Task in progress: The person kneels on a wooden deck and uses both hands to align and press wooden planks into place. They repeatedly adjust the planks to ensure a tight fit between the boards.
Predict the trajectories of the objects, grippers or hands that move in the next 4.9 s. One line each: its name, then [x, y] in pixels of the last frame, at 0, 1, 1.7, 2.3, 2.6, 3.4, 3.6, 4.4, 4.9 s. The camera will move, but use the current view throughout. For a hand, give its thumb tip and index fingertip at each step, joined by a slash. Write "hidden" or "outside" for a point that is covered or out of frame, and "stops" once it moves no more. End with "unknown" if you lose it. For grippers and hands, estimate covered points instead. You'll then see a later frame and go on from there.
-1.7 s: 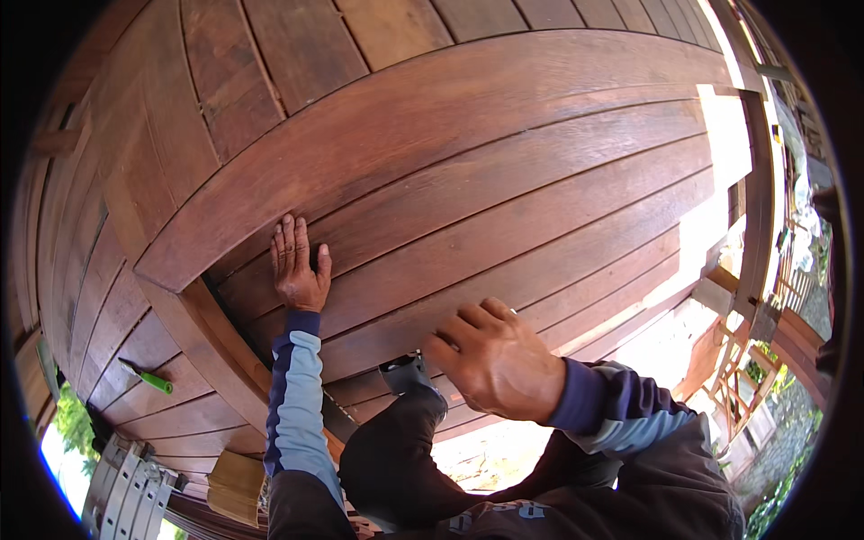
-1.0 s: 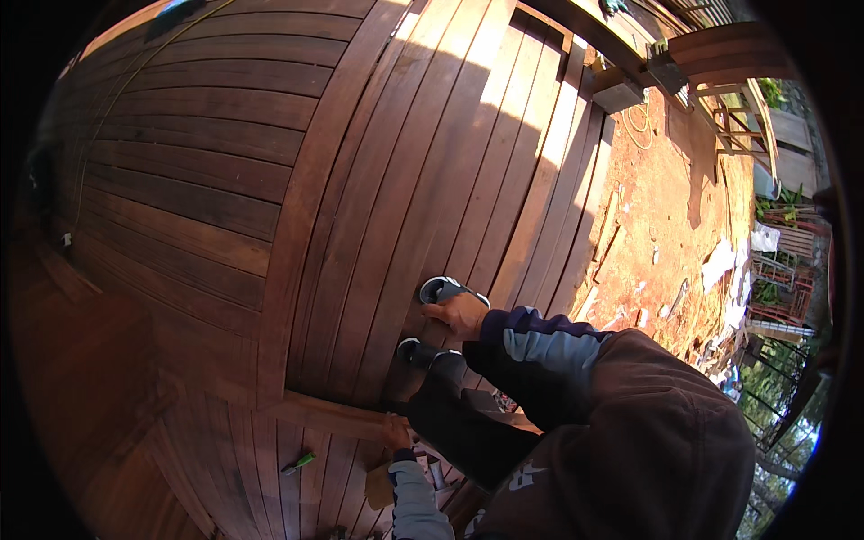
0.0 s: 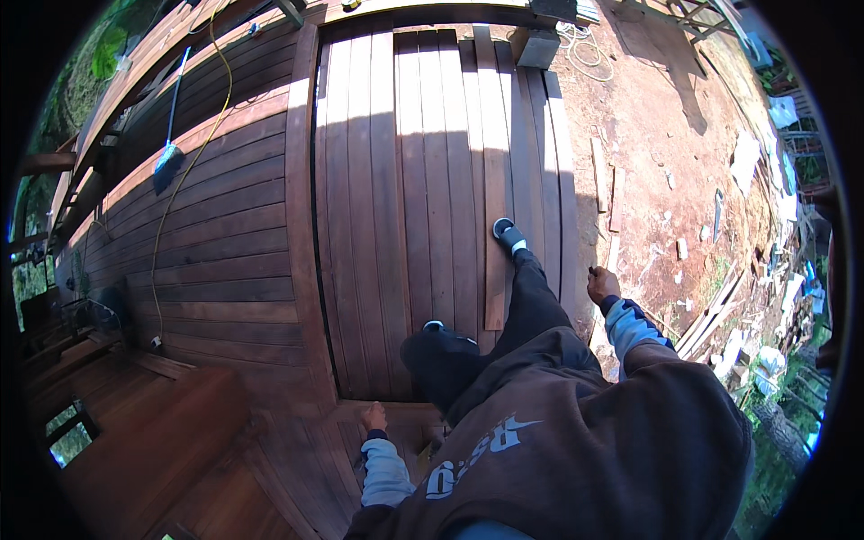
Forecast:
thin wooden stick: [591, 271] [632, 232] [558, 60] [538, 31] [495, 24] hidden hidden [433, 48] [426, 48]
left hand: [376, 399]/[379, 400] [456, 339]/[458, 343] [516, 191]/[511, 197] [488, 211]/[496, 221] [509, 116]/[509, 124] [474, 119]/[477, 129] [436, 114]/[426, 120] [411, 75]/[394, 78] [403, 91]/[387, 98]
right hand: [589, 275]/[591, 275] [630, 225]/[629, 226] [557, 56]/[554, 58] [537, 26]/[538, 30] [487, 22]/[493, 30] [476, 34]/[485, 39] [462, 51]/[469, 54] [422, 42]/[424, 47] [419, 39]/[413, 45]

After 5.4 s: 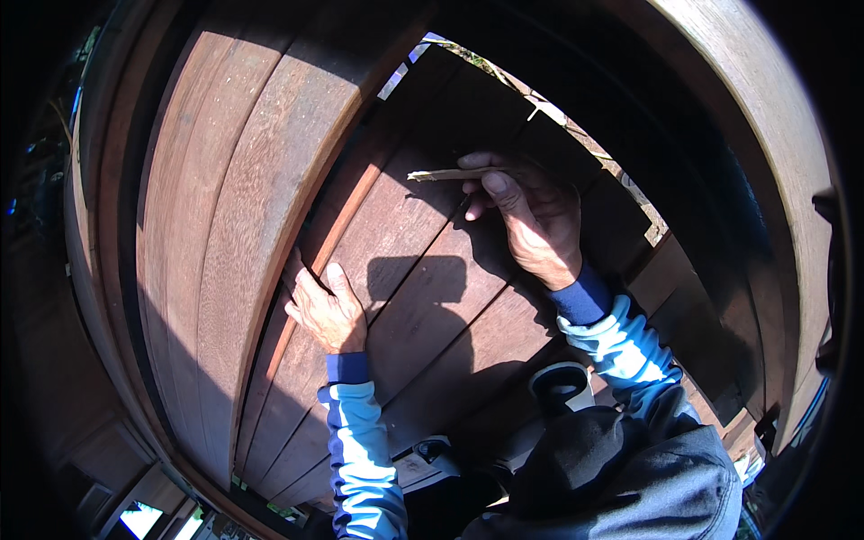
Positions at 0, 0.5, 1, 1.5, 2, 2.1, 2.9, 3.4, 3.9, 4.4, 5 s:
thin wooden stick: [456, 174] [420, 115] [430, 101] [439, 89] hidden hidden hidden hidden hidden hidden hidden
narrow reddish wooden plank: [313, 254] [312, 263] [322, 239] [337, 237] [342, 249] [342, 248] [343, 237] [325, 240] [334, 232] stops
left hand: [334, 266]/[297, 257] [333, 254]/[299, 260] [330, 250]/[292, 262] [330, 260]/[301, 252] [339, 260]/[314, 253] [343, 263]/[317, 255] [335, 259]/[308, 247] [326, 257]/[298, 243] [331, 257]/[300, 243] [321, 251]/[300, 245] [324, 251]/[301, 244]
right hand: [490, 171]/[470, 155] [436, 104]/[409, 102] [465, 60]/[439, 65] [456, 85]/[428, 87] [471, 70]/[435, 69] [479, 71]/[438, 64] [462, 76]/[439, 64] [436, 46]/[424, 49] [481, 53]/[446, 38] [485, 48]/[453, 35] [435, 174]/[409, 148]

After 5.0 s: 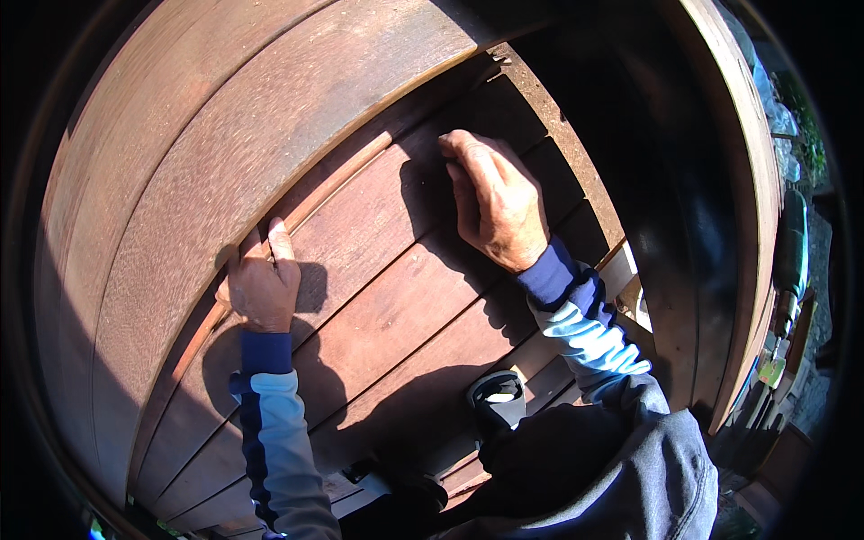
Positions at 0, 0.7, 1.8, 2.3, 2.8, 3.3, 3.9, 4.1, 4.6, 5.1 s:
narrow reddish wooden plank: [294, 209] [276, 215] [194, 331] [212, 328] [215, 313] [218, 303] [223, 280] [216, 275] stops
left hand: [280, 223]/[248, 211] [286, 223]/[251, 218] [304, 280]/[218, 261] [277, 278]/[249, 270] [262, 347]/[203, 328] [263, 339]/[202, 320] [251, 348]/[191, 327] [236, 343]/[177, 323] [226, 342]/[178, 340] [220, 340]/[178, 341]
right hand: [456, 161]/[449, 128] [315, 196]/[333, 191] [327, 182]/[347, 165] [249, 288]/[256, 253] [246, 292]/[255, 251] [256, 288]/[258, 246] [242, 292]/[243, 253] [235, 298]/[235, 258] [228, 309]/[228, 277] [225, 312]/[225, 282]

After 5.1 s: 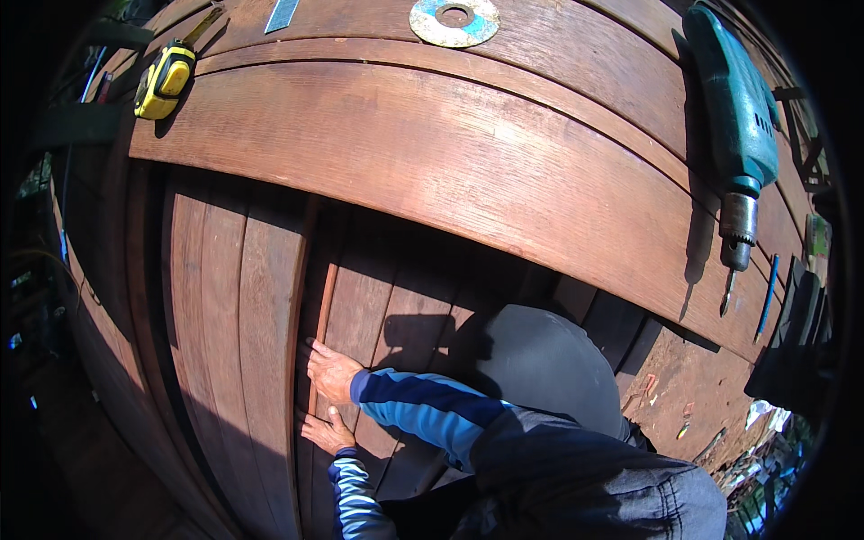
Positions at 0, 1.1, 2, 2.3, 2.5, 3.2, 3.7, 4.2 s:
narrow reddish wooden plank: [308, 371] [310, 380] [306, 384] [313, 381] [315, 383] [320, 390] stops
left hand: [331, 404]/[306, 415] [339, 396]/[307, 408] [340, 389]/[297, 398] [339, 391]/[298, 398] [343, 389]/[304, 398] [349, 386]/[321, 402] [349, 387]/[309, 395] [348, 388]/[307, 396]
right hand: [321, 388]/[315, 370] [327, 378]/[320, 362] [322, 366]/[313, 341] [325, 370]/[317, 347] stops

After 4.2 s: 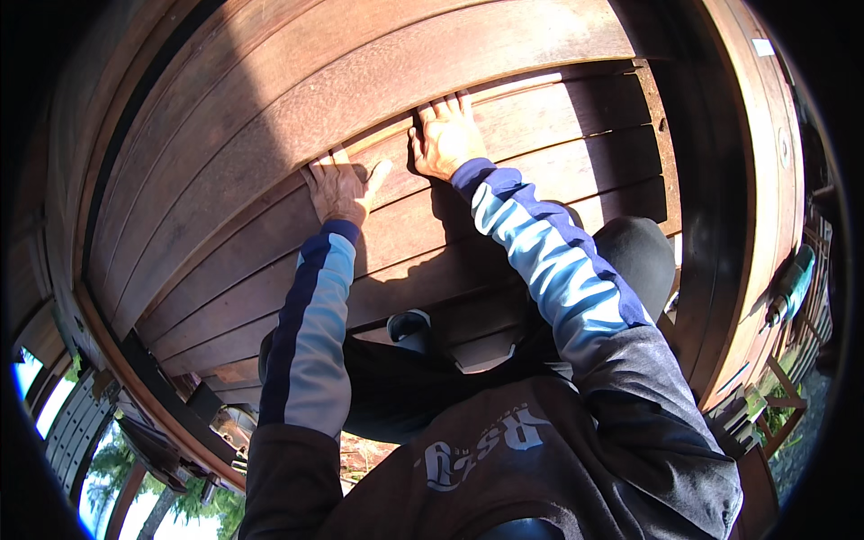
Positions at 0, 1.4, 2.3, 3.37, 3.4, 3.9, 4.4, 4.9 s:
left hand: [385, 169]/[330, 141] [376, 173]/[332, 173] [376, 171]/[332, 158] [378, 170]/[331, 160] [378, 172]/[330, 160] [374, 173]/[334, 168] [383, 167]/[328, 155] [383, 166]/[330, 146]
right hand: [414, 129]/[425, 109] [407, 132]/[418, 106] [407, 137]/[417, 109] [405, 135]/[416, 109] [405, 136]/[416, 109] [408, 132]/[418, 107] [599, 82]/[602, 86] [621, 65]/[621, 66]

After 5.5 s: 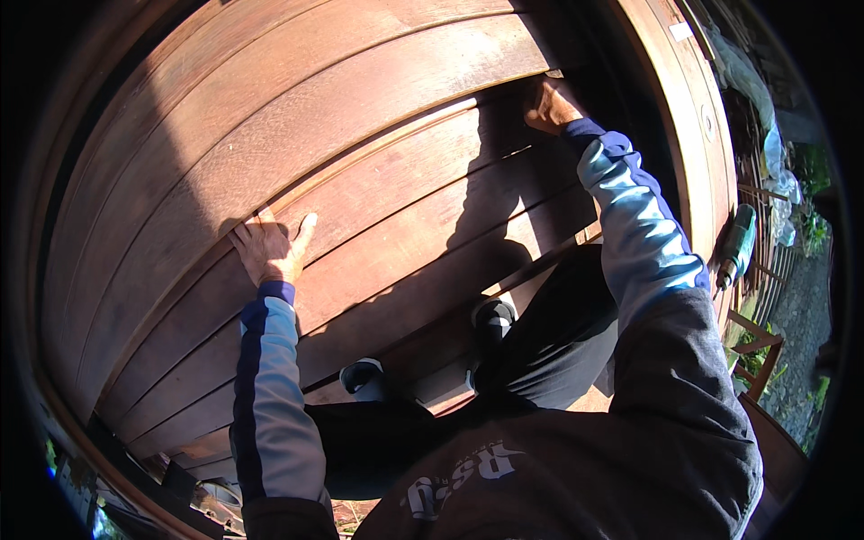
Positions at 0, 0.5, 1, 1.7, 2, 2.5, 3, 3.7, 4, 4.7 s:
thin wooden stick: hidden hidden hidden hidden hidden [493, 133] [317, 226] [242, 232] [241, 230] hidden
narrow reddish wooden plank: [286, 200] [282, 206] [283, 207] [286, 212] [285, 213] [248, 224] [198, 257] [180, 273] [179, 270] [194, 273]
left hand: [308, 221]/[254, 203] [319, 216]/[269, 209] [317, 217]/[270, 215] [306, 227]/[256, 205] [280, 232]/[254, 207] [322, 213]/[262, 193] [228, 296]/[191, 268] [183, 292]/[158, 273] [185, 289]/[159, 277] [185, 292]/[161, 286]
right hand: [527, 98]/[531, 93] [529, 70]/[523, 84] [520, 85]/[517, 91] [537, 81]/[536, 94] [527, 87]/[521, 94] [511, 138]/[512, 151] [341, 225]/[325, 217] [248, 237]/[245, 227] [246, 232]/[244, 224] [258, 232]/[234, 226]

